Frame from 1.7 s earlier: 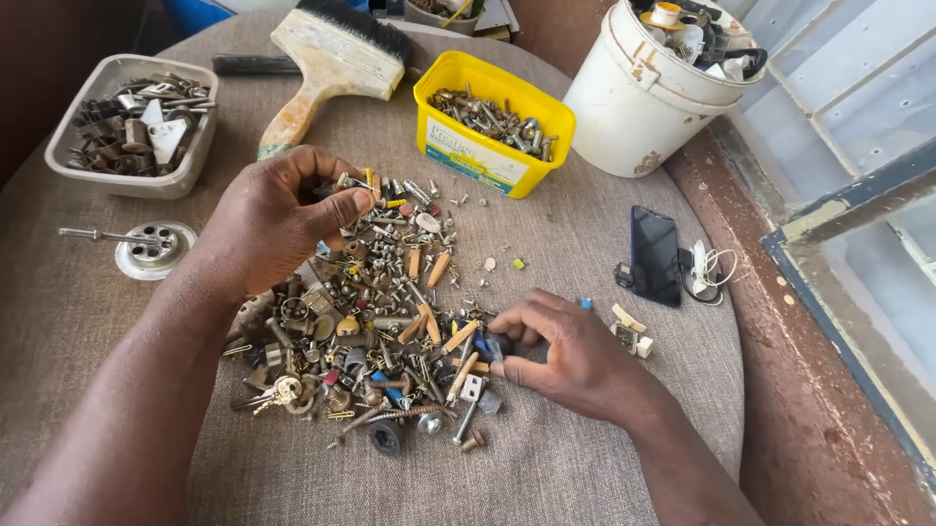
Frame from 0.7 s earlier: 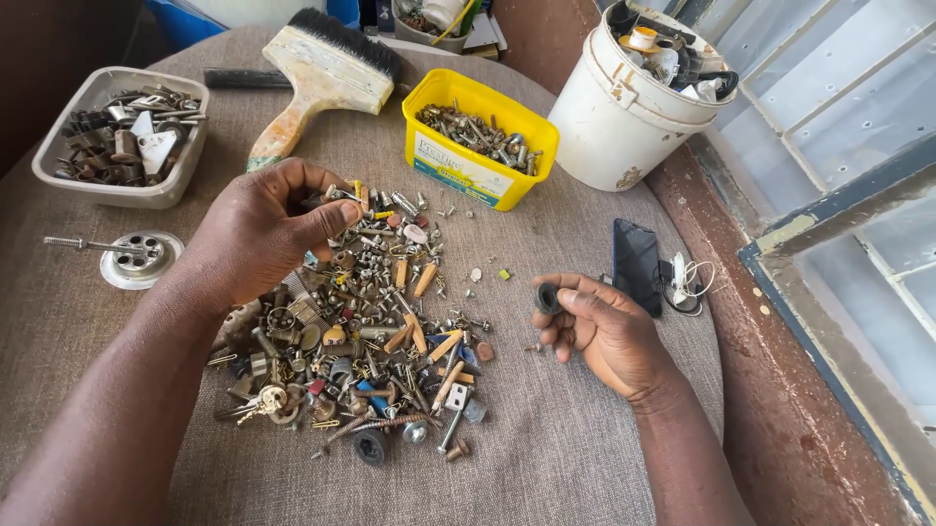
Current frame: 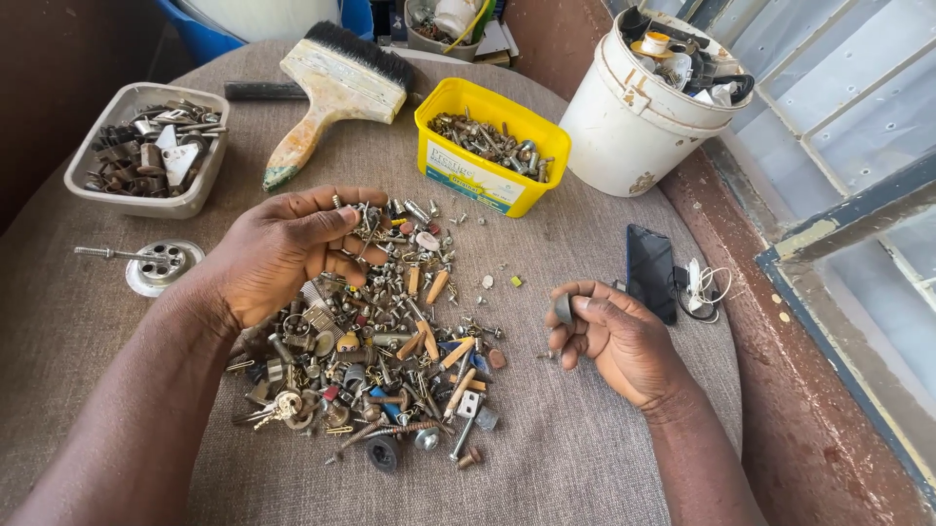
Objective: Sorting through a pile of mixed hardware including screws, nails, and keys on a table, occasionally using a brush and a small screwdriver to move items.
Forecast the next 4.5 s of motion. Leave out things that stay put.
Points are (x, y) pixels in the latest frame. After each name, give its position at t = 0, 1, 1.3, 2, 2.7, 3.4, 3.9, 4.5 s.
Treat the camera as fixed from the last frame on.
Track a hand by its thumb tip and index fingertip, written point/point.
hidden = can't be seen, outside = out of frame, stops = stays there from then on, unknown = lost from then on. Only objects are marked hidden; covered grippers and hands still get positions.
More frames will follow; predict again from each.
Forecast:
black rubber washer: (563, 310) (644, 274) (643, 281) (577, 272) (405, 242) (411, 228) stops
left hand: (357, 217)/(387, 201) (374, 269)/(395, 232) (376, 262)/(395, 229) (399, 251)/(412, 236) (443, 241)/(448, 217) (423, 258)/(421, 203) (420, 245)/(430, 202) (413, 243)/(424, 204)
right hand: (580, 306)/(556, 299) (668, 270)/(663, 269) (662, 272)/(659, 273) (605, 254)/(581, 253) (530, 166)/(530, 162) (528, 156)/(519, 145) (534, 169)/(528, 165) (542, 152)/(540, 135)

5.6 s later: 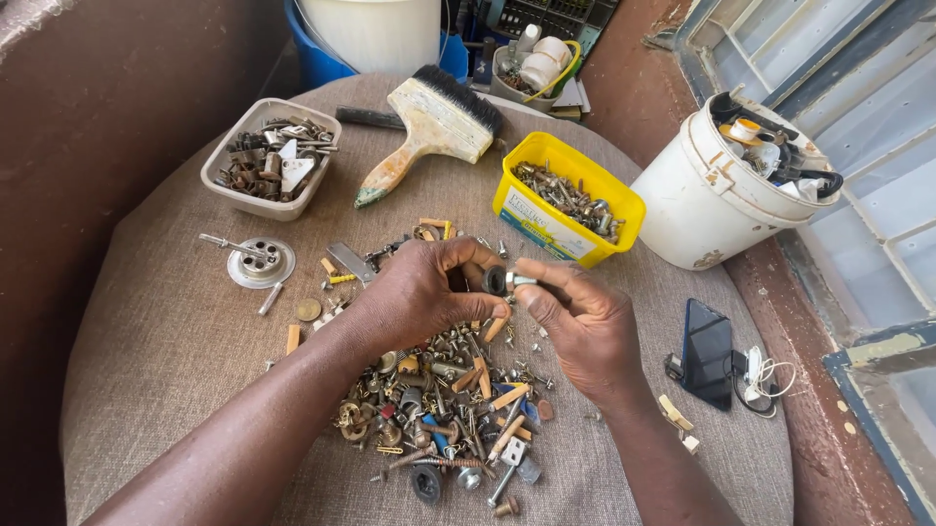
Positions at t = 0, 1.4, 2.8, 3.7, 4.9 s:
black rubber washer: (496, 281) (495, 280) (507, 264) stops
left hand: (504, 312)/(500, 276) (494, 303)/(504, 267) (497, 280)/(519, 246) (503, 285)/(515, 263) (496, 282)/(513, 252)
right hand: (524, 291)/(521, 260) (518, 283)/(512, 267) (513, 280)/(526, 268) (527, 274)/(531, 267) (511, 288)/(507, 296)

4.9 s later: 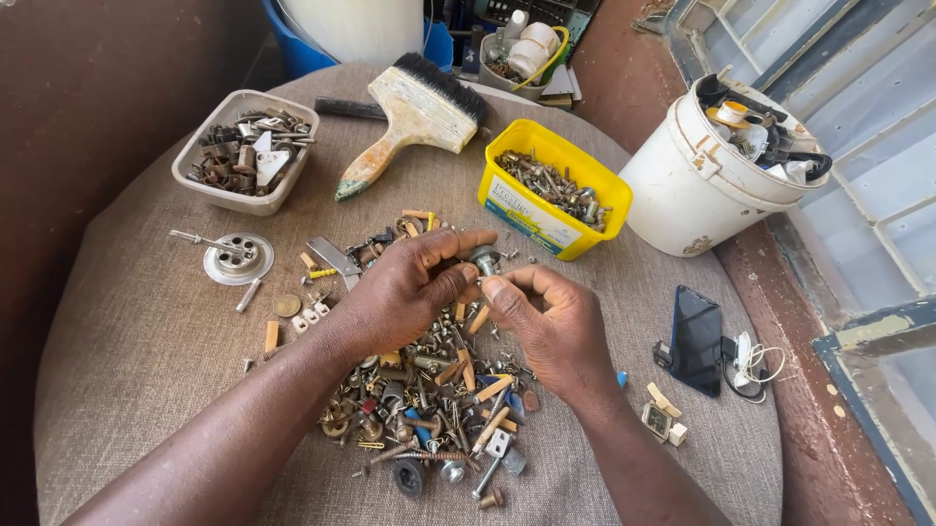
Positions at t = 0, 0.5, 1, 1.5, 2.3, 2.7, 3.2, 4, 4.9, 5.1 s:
short silver bolt: (488, 269) (502, 277) (496, 273) (503, 274) (502, 280) (500, 275) (503, 271) (485, 276) (497, 291) (497, 293)
left hand: (477, 274)/(495, 244) (473, 269)/(491, 263) (480, 278)/(504, 257) (480, 283)/(508, 261) (480, 290)/(507, 261) (479, 284)/(505, 257) (485, 275)/(511, 246) (474, 268)/(508, 247) (485, 282)/(499, 259) (484, 283)/(500, 263)
right hand: (491, 280)/(489, 288) (518, 281)/(499, 307) (509, 276)/(502, 298) (515, 276)/(513, 302) (499, 284)/(514, 301) (498, 281)/(510, 293) (501, 281)/(509, 291) (523, 273)/(513, 252) (513, 277)/(508, 264) (515, 278)/(509, 270)

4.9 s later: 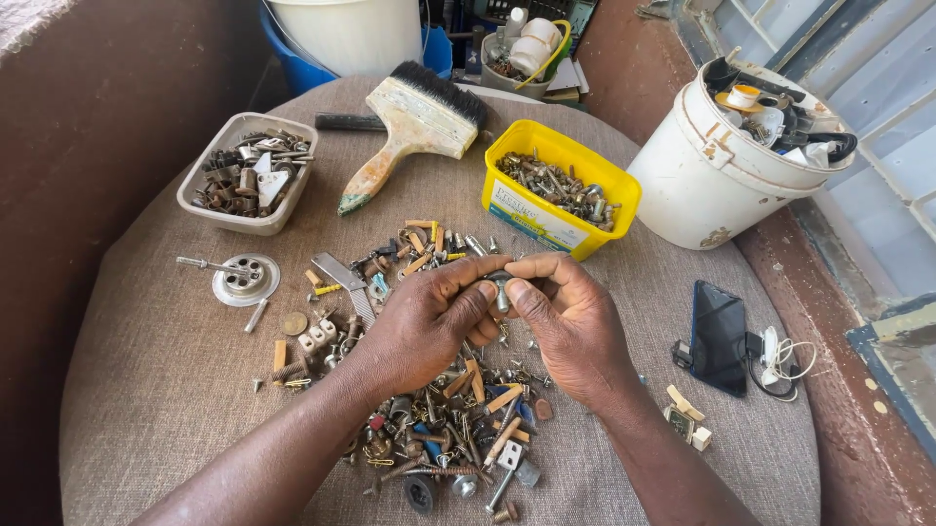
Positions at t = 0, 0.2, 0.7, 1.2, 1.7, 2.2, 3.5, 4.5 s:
short silver bolt: (502, 297) (502, 299) (501, 285) (506, 272) (511, 273) stops
left hand: (488, 289)/(503, 264) (487, 290)/(504, 268) (486, 276)/(507, 264) (483, 275)/(506, 253) (487, 274)/(510, 232) (499, 275)/(516, 238) (497, 289)/(519, 253) (485, 293)/(510, 255)

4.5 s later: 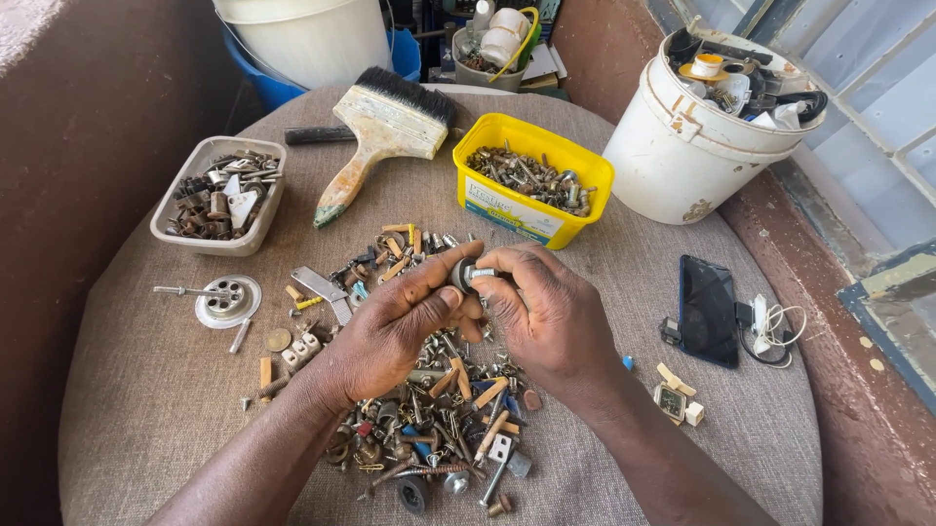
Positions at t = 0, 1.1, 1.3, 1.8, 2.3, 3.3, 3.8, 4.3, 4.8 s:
black rubber washer: (464, 275) (477, 267) (508, 242) (569, 192) (557, 194) stops
short silver bolt: (481, 273) (495, 265) (575, 191) (575, 188) hidden hidden hidden hidden hidden
gray rubber washer: hidden hidden hidden hidden hidden hidden (411, 396) (420, 392) (486, 367)
left hand: (455, 293)/(479, 252) (476, 298)/(476, 237) (440, 272)/(437, 217) (400, 253)/(404, 205) (351, 221)/(358, 190) (367, 244)/(380, 217) stops
right hand: (481, 275)/(481, 261) (482, 285)/(488, 259) (556, 200)/(577, 185) (571, 167)/(567, 163) (501, 332)/(494, 313) (477, 351)/(466, 342) (464, 374)/(457, 366) (408, 407)/(413, 381) (479, 356)/(465, 368)

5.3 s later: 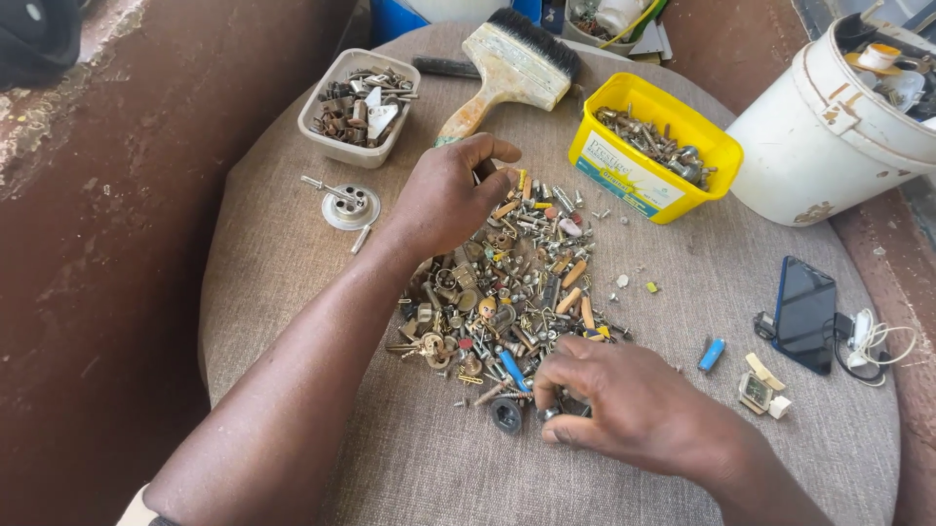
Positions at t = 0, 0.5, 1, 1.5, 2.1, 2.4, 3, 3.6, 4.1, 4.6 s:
gray rubber washer: (591, 337) (596, 358) hidden hidden hidden hidden hidden hidden hidden hidden
wide black rubber washer: (506, 415) (506, 415) (512, 420) (644, 246) hidden hidden hidden hidden hidden hidden
white terminal block: (416, 264) (416, 264) (416, 264) (416, 264) (416, 264) (416, 264) (416, 264) (416, 264) (416, 264) (530, 245)
left hand: (514, 172)/(517, 161) (510, 170)/(514, 158) (492, 155)/(498, 144) (461, 139)/(472, 124) (463, 130)/(470, 115) (450, 116)/(464, 101) (447, 105)/(456, 92) (434, 99)/(448, 86) (418, 81)/(431, 69) (480, 125)/(474, 148)
right hand: (546, 440)/(551, 410) (559, 380)/(573, 376) (504, 441)/(493, 399) (649, 238)/(643, 238) (667, 103)/(665, 105) (579, 151)/(577, 144) (428, 287)/(429, 286) (682, 140)/(688, 128) (438, 247)/(425, 231) (519, 267)/(532, 241)

